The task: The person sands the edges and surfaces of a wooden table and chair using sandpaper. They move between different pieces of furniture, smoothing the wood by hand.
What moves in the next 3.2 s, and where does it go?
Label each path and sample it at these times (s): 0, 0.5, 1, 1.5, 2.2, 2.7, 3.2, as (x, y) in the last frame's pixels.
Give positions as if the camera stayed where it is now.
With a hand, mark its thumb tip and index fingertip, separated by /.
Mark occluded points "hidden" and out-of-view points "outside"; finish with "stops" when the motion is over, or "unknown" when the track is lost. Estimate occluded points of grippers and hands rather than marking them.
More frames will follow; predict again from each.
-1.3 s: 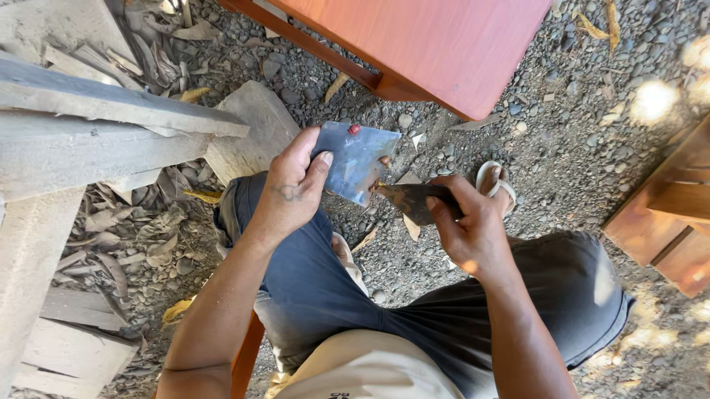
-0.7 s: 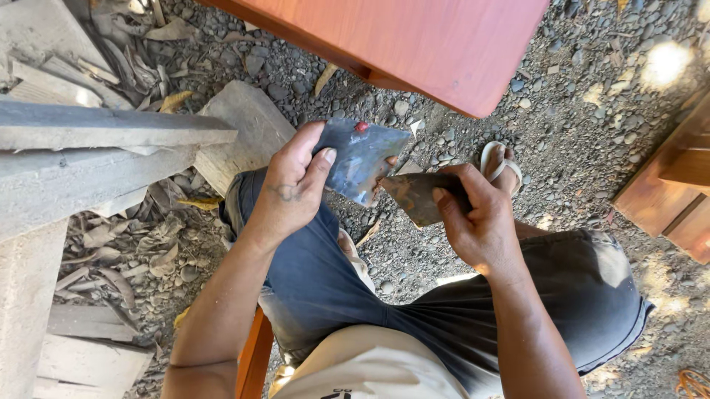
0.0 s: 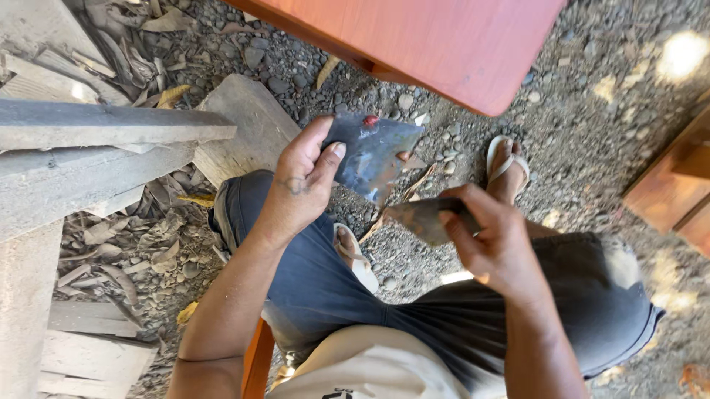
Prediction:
wide metal scraper blade with red blob: (373, 156) (370, 167) (361, 180) (346, 167) (347, 169) (315, 171) (247, 212)
dark putty scraper with brown smears: (430, 219) (425, 216) (418, 218) (412, 223) (427, 217) (411, 218) (327, 203)
left hand: (344, 147)/(356, 130) (340, 159)/(352, 145) (337, 167)/(349, 148) (320, 159)/(334, 137) (325, 164)/(334, 147) (293, 189)/(291, 164) (231, 234)/(231, 206)
right hand: (443, 216)/(440, 206) (444, 209)/(445, 197) (433, 204)/(428, 189) (425, 213)/(425, 204) (446, 213)/(450, 204) (426, 236)/(422, 224) (346, 234)/(327, 224)

